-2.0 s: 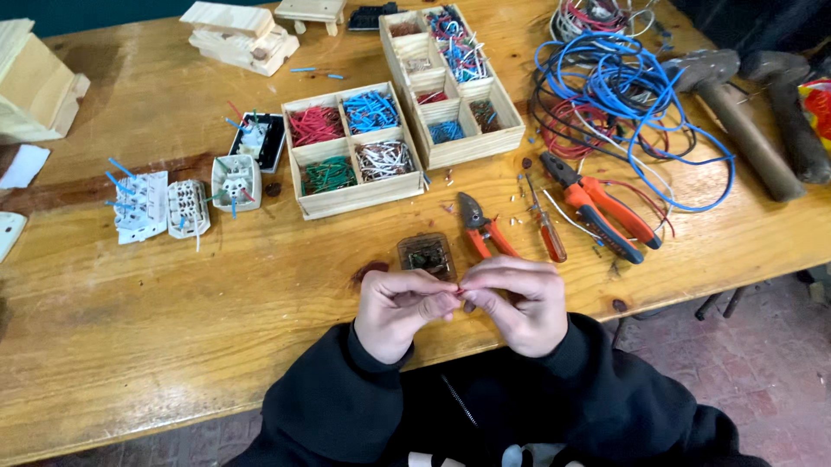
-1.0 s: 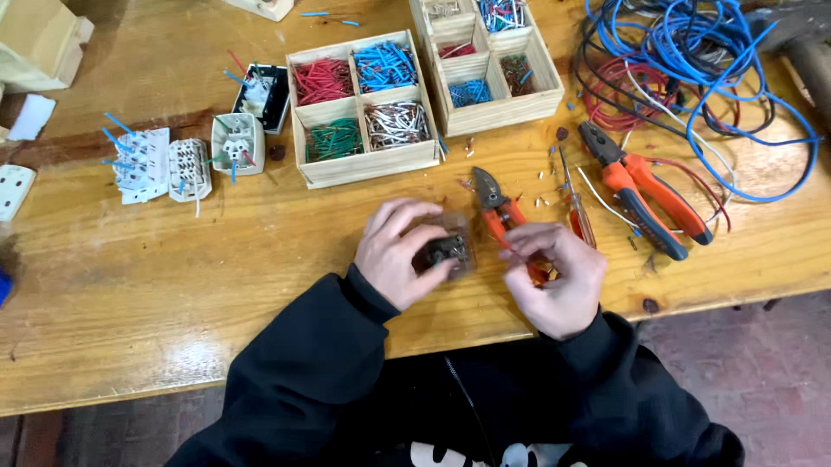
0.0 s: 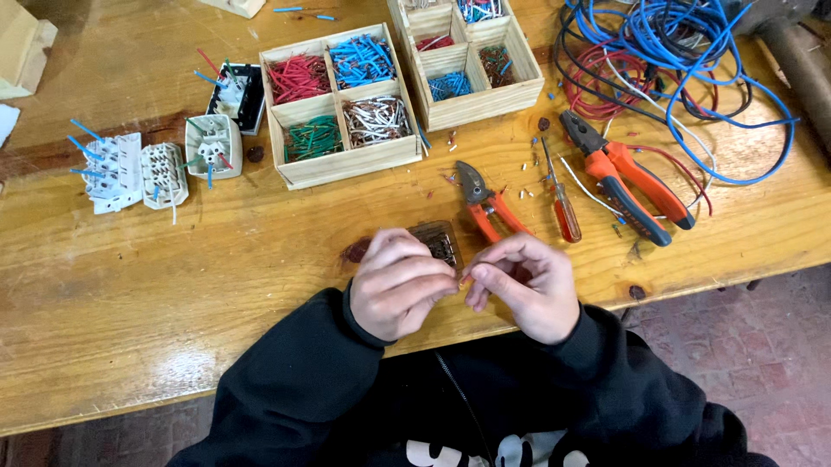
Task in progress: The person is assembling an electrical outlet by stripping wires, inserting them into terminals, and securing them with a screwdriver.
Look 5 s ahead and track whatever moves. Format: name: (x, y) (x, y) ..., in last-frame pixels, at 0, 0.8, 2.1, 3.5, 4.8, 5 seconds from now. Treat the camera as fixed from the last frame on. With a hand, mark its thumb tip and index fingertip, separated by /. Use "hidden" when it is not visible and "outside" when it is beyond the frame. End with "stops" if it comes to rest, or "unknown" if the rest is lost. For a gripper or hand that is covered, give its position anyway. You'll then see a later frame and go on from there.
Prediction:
short red wire piece: (464, 276) (491, 258) (471, 267) (461, 265) (419, 251) (414, 241)
black outlet with translucent plate: (435, 248) (435, 248) (435, 260) (437, 267) (444, 253) (436, 242)
red-handled screwdriver: (560, 196) (560, 196) (560, 196) (560, 196) (564, 201) (532, 255)
left hand: (457, 286)/(458, 285) (463, 297)/(442, 229) (452, 273)/(451, 252) (447, 281)/(450, 259) (440, 258)/(445, 234) (432, 247)/(436, 222)
right hand: (478, 272)/(482, 266) (499, 246)/(500, 232) (471, 275)/(474, 257) (465, 270)/(464, 261) (575, 209)/(564, 188) (533, 272)/(512, 242)

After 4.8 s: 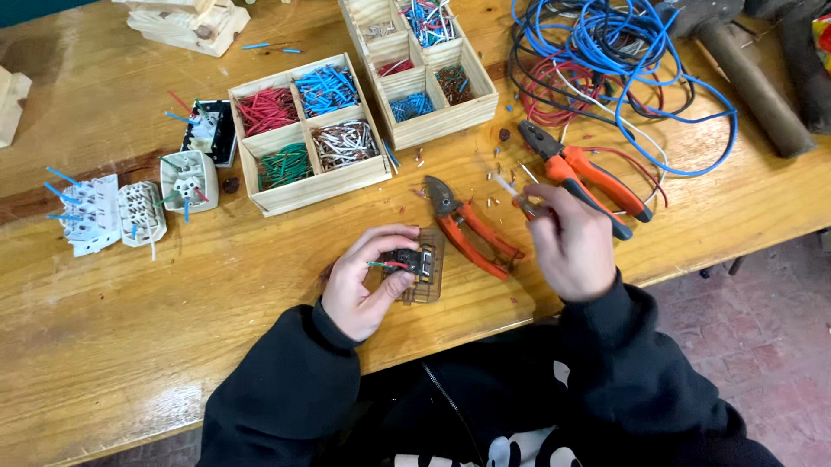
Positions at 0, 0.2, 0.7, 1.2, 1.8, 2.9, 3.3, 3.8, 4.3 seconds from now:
short red wire piece: (393, 265) (388, 255) (395, 264) (394, 273) (395, 274) (395, 278) stops
black outlet with translucent plate: (415, 265) (407, 255) (398, 247) (393, 250) (391, 251) (390, 253) stops
red-handled screwdriver: (526, 205) (495, 259) (474, 282) (473, 282) (472, 280) (469, 284) (469, 277) (468, 276) (466, 283)
left hand: (414, 270)/(416, 246) (405, 260)/(407, 236) (409, 261)/(403, 236) (405, 265)/(397, 244) (401, 263)/(393, 244) (398, 266)/(393, 250) (396, 268)/(391, 251) (399, 268)/(393, 252) (398, 273)/(395, 257)
right hand: (539, 211)/(527, 193) (501, 275)/(480, 248) (477, 294)/(464, 278) (471, 280)/(471, 278) (459, 301)/(478, 262) (452, 296)/(468, 273) (463, 283)/(473, 273) (463, 280)/(467, 275) (464, 288)/(459, 274)

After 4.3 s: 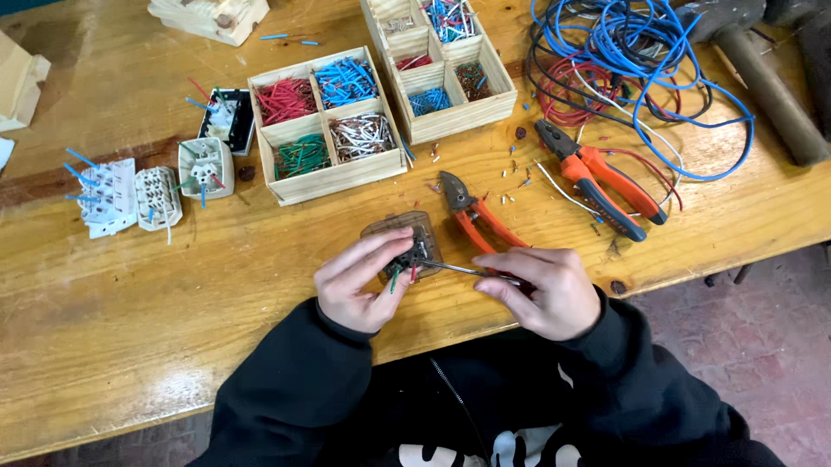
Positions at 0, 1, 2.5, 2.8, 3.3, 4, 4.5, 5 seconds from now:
short red wire piece: (413, 272) (412, 269) (415, 274) (409, 269) (415, 276) (413, 237) (421, 238) (427, 245)
black outlet with translucent plate: (405, 246) (409, 243) (414, 252) (407, 247) (406, 249) (401, 228) (410, 233) (412, 235)
red-handled screwdriver: (483, 274) (489, 270) (489, 286) (470, 280) (454, 276) (532, 193) (528, 198) (522, 204)
left hand: (414, 262)/(412, 245) (415, 258)/(415, 241) (422, 263)/(420, 245) (412, 256)/(414, 241) (415, 263)/(416, 246) (410, 235)/(403, 212) (424, 242)/(403, 204) (420, 242)/(416, 221)
right hand: (479, 280)/(475, 265) (476, 267)/(472, 263) (468, 301)/(461, 270) (458, 290)/(451, 284) (456, 287)/(445, 280) (532, 204)/(531, 186) (477, 214)/(480, 201) (434, 257)/(428, 263)

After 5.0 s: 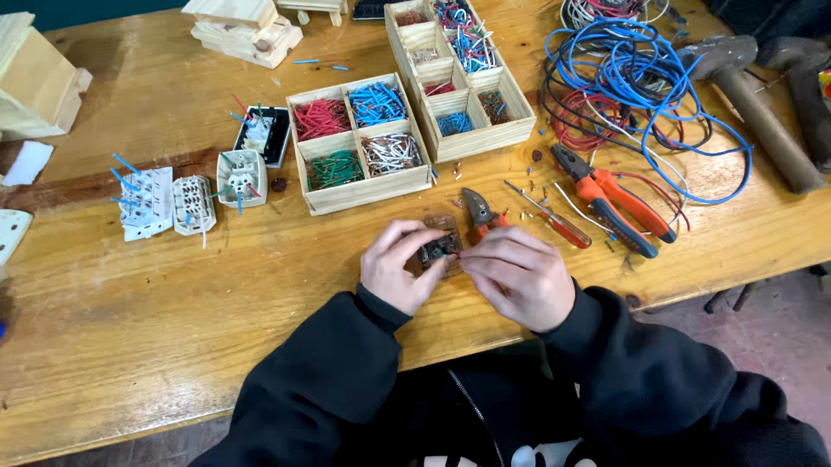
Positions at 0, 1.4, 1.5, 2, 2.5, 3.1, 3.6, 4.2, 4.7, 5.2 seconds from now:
black outlet with translucent plate: (438, 246) (448, 266) stops
left hand: (445, 253)/(442, 233) (399, 205)/(398, 194) (396, 193)/(396, 176) (389, 197)/(384, 173) (404, 214)/(395, 185) stops
right hand: (466, 265)/(460, 270) (456, 205)/(458, 204) (436, 179)/(439, 179) (382, 88)/(382, 90) (384, 95)/(363, 101) (395, 121)/(387, 106) (378, 97)/(373, 82) (407, 114)/(384, 105) (398, 121)/(383, 107) (381, 98)/(372, 77)

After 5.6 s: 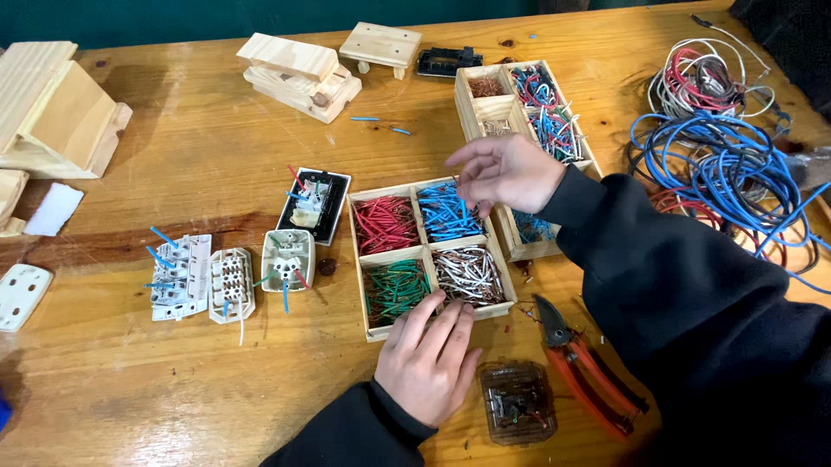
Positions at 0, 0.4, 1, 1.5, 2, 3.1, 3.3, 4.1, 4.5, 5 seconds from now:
short blue wire piece: (465, 208) (456, 219) (440, 323) (436, 335) (463, 335) (503, 358) (492, 357) (513, 363) (567, 393) (587, 396)
orange-handled pruning shears: (570, 350) (570, 350) (570, 350) (570, 350) (570, 350) (570, 350) (570, 350) (567, 336) (648, 368) (683, 404)
left hand: (482, 349)/(472, 310) (480, 346)/(471, 309) (454, 331)/(430, 310) (447, 327)/(440, 336) (459, 342)/(463, 344) (501, 362)/(503, 358) (497, 359)/(496, 354) (532, 356)/(540, 355) (595, 375)/(605, 375) (602, 390)/(617, 396)
right hand: (460, 197)/(446, 170) (456, 214)/(441, 178) (448, 316)/(415, 274) (461, 324)/(438, 291) (473, 327)/(460, 306) (523, 352)/(516, 330) (577, 318)/(573, 295) (563, 383)/(589, 336) (651, 424)/(634, 359) (647, 457)/(656, 376)

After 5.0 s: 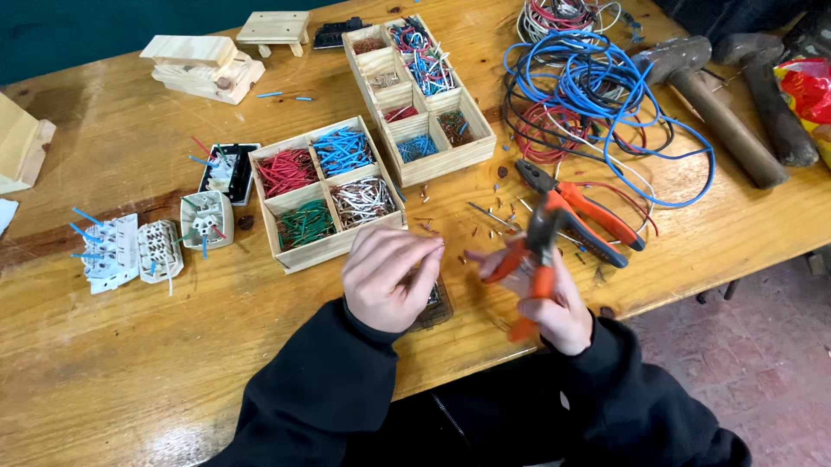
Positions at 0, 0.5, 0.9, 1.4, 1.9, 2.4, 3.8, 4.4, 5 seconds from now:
orange-handled pruning shears: (535, 259) (499, 306) (495, 308) stops
left hand: (439, 243)/(446, 243) (453, 262)/(453, 261) stops
right hand: (508, 305)/(506, 239) (498, 328)/(485, 282) (493, 327)/(484, 285) (492, 323)/(483, 287) stops

